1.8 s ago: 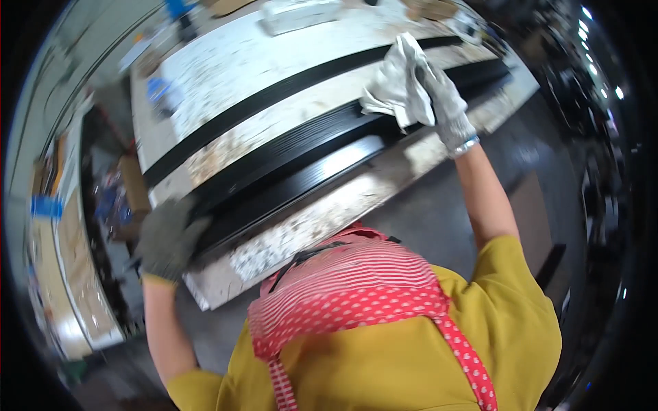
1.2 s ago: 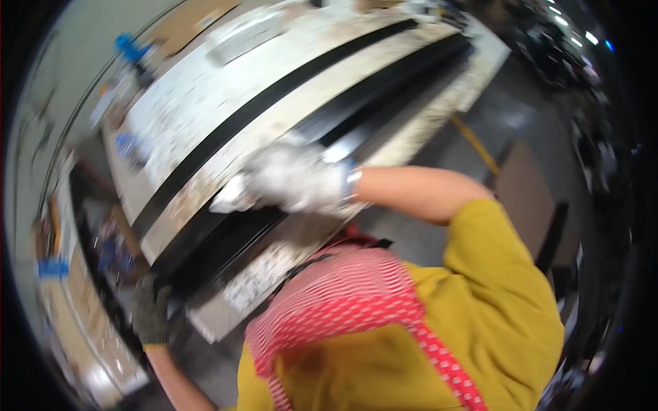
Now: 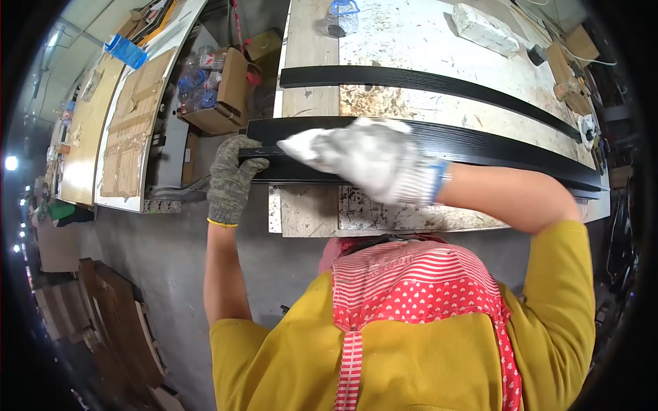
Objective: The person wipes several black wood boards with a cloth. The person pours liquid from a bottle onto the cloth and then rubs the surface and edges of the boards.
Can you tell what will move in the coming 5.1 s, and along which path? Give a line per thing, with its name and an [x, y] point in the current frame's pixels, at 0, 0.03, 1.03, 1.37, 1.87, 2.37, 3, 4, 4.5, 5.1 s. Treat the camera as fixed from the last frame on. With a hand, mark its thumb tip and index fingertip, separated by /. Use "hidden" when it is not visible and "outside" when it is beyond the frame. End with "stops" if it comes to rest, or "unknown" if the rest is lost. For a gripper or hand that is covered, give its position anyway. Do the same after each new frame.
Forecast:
white cloth rag: [321, 146] [298, 143] [289, 152] [290, 147] [552, 142] [595, 163] [605, 95] [533, 53] [561, 81] [543, 117]
plastic bottle with orange cap: [565, 90] [565, 90] [565, 90] [565, 90] [565, 90] [565, 90] [565, 90] [519, 77] [544, 89] [515, 89]
long black wood board: [437, 160] [438, 161] [445, 154] [447, 151] [431, 160] [467, 167] [453, 189] [445, 178] stops
left hand: [255, 160]/[249, 144] [256, 159]/[250, 142] [263, 165]/[255, 143] [265, 159]/[258, 140] [262, 165]/[236, 127] [425, 185]/[416, 137] [429, 182]/[425, 143] [529, 145]/[509, 97] [540, 112]/[522, 69] [495, 88]/[511, 62]
right hand: [365, 162]/[347, 143] [341, 161]/[323, 143] [302, 162]/[301, 149] [324, 154]/[320, 144] [574, 143]/[574, 129] [613, 170]/[609, 162] [610, 91]/[610, 87] [542, 58]/[539, 45] [575, 87]/[569, 66] [549, 104]/[539, 101]

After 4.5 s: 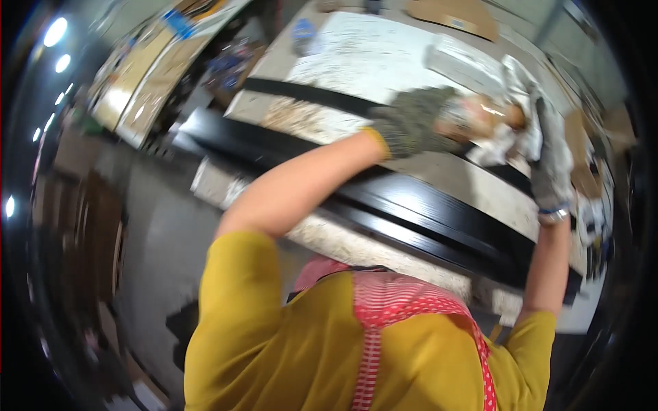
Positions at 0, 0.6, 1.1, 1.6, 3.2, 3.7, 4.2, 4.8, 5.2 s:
white cloth rag: [517, 113] [477, 160] [475, 149] [473, 156] [510, 143] [519, 233] [532, 237] [396, 184] [351, 168]
plastic bottle with orange cap: [475, 117] [440, 118] [444, 107] [447, 110] [436, 77] stops
long black wood board: [396, 214] [396, 214] [396, 214] [396, 214] [409, 231] [417, 211] [402, 204] [383, 195] [385, 197]
left hand: [465, 150]/[454, 94] [405, 113]/[435, 83] [413, 101]/[446, 75] [415, 108]/[444, 80] [323, 208]/[345, 170] [319, 191]/[330, 170] [303, 184]/[313, 164] [221, 154]/[224, 142] [220, 153]/[223, 140]
right hand: [537, 121]/[540, 96] [487, 142]/[476, 139] [516, 133]/[497, 126] [510, 142]/[489, 135] [541, 150]/[529, 134] [522, 254]/[519, 252] [513, 258]/[521, 245] [376, 207]/[374, 189] [344, 199]/[336, 190]

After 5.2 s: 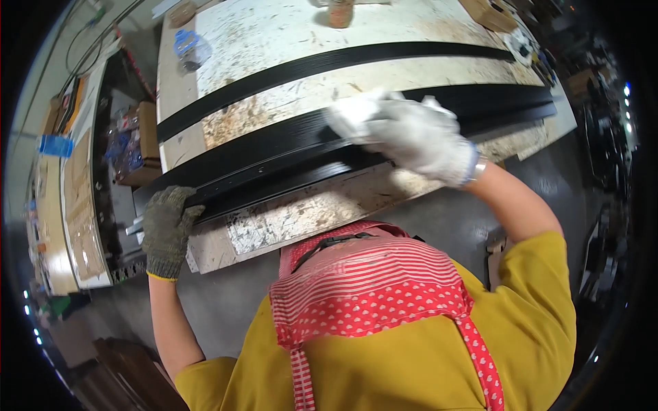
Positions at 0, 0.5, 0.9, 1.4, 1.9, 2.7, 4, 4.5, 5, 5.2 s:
white cloth rag: [355, 115] [285, 138] [258, 146] [260, 154] [324, 124] [218, 169] [165, 195] [154, 202] [136, 212] [139, 213]
long black wood board: [350, 142] [345, 144] [336, 145] [345, 140] [332, 145] [317, 154] [303, 161] [291, 159] [284, 156] [282, 154]
left hand: [198, 207]/[190, 192] [205, 200]/[195, 186] [208, 199]/[198, 184] [209, 199]/[199, 183] [174, 211]/[165, 196] [158, 220]/[152, 205] [164, 217]/[156, 204] [169, 217]/[158, 201] [167, 213]/[159, 198] [171, 214]/[154, 200]
right hand: [369, 147]/[356, 145] [305, 152]/[292, 154] [291, 158]/[286, 159] [283, 168]/[274, 170] [344, 144]/[336, 131] [244, 179]/[234, 179] [188, 206]/[181, 204] [173, 214]/[169, 209] [160, 220]/[152, 218] [155, 222]/[150, 219]

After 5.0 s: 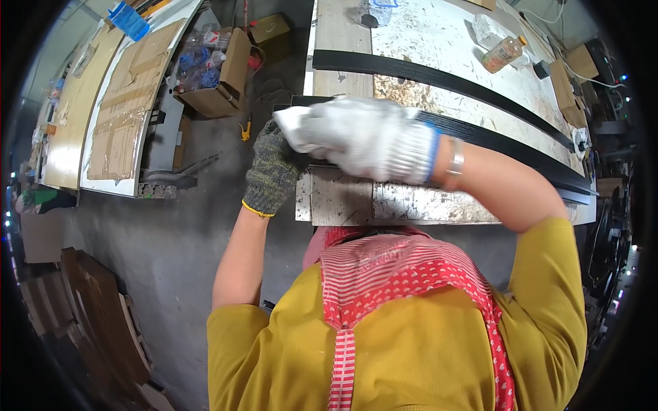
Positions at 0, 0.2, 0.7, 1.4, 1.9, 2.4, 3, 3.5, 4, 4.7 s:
white cloth rag: [295, 124] [321, 126] [285, 122] [424, 131] [416, 126] [340, 116] [365, 123] [376, 117] [554, 158] [420, 123]
long black wood board: [463, 152] [462, 150] [466, 150] [460, 154] [485, 164] [475, 155] [466, 157] [480, 165] [471, 155] [470, 154]
left hand: [314, 146]/[309, 126] [311, 150]/[304, 124] [312, 141]/[305, 119] [314, 153]/[311, 133] [305, 149]/[298, 131] [282, 136]/[282, 120] [311, 151]/[305, 133] [303, 150]/[303, 132] [273, 146]/[266, 123] [303, 148]/[296, 131]
right hand: [334, 149]/[317, 141] [348, 147]/[336, 142] [311, 138]/[313, 137] [439, 154]/[434, 152] [434, 154]/[432, 151] [348, 159]/[340, 144] [393, 157]/[388, 153] [389, 150]/[386, 139] [546, 166]/[546, 163] [427, 133]/[434, 131]

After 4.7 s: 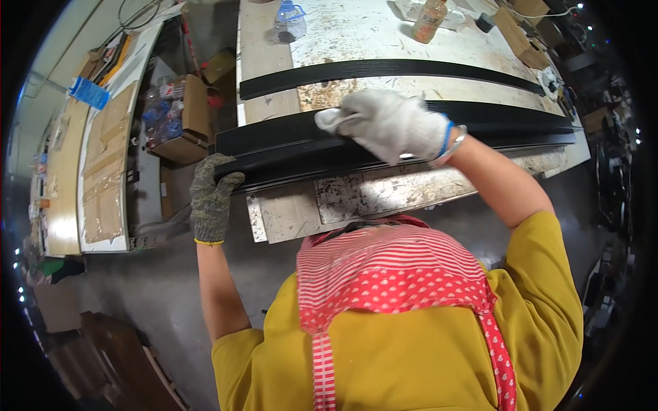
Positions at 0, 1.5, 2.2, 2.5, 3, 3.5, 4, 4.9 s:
white cloth rag: [333, 119] [422, 106] [420, 117] [401, 118] [391, 113] [512, 113] stops
long black wood board: [406, 132] [356, 123] [366, 149] [334, 151] [359, 127] [465, 121] [499, 122] [497, 114]
left hand: [238, 176]/[229, 163] [316, 145]/[324, 135] [319, 177]/[328, 140] [220, 168]/[247, 150] [331, 155]/[337, 129] [299, 152]/[296, 133] [412, 137]/[408, 114] [449, 125]/[439, 93]
right hand: [341, 127]/[352, 122] [429, 126]/[418, 102] [439, 153]/[427, 122] [424, 149]/[410, 118] [414, 137]/[410, 115] [510, 130]/[514, 118] [519, 132]/[517, 122] [512, 119]/[511, 112]

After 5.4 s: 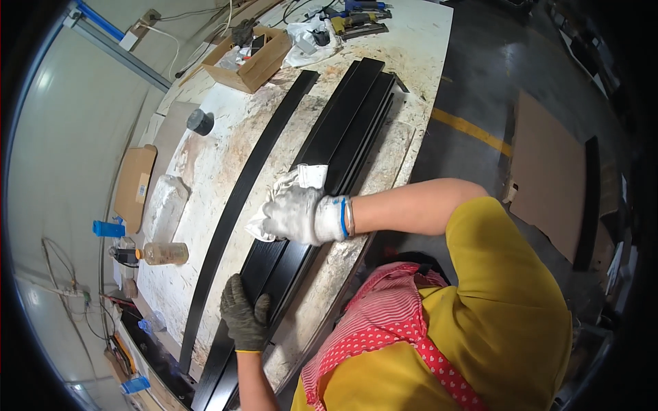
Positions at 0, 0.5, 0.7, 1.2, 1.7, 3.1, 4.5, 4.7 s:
white cloth rag: [280, 203] [364, 45] [334, 66] [405, 59] [399, 60] [311, 90] [317, 159] [309, 173]
long black wood board: [288, 200] [294, 188] [295, 189] [298, 181] [295, 156] [232, 282] [228, 244] [227, 253]
left hand: [261, 302]/[232, 283] [252, 297]/[229, 276] [257, 297]/[231, 275] [261, 290]/[232, 271] [247, 279]/[234, 261] [258, 276]/[249, 284] [227, 221]/[212, 216] [242, 249]/[219, 228]
right hand: [285, 205]/[284, 205] [357, 47]/[364, 46] [333, 76]/[340, 79] [390, 55]/[396, 54] [369, 36]/[368, 35] [321, 101]/[306, 90] [329, 173]/[324, 159] [315, 183]/[307, 170]

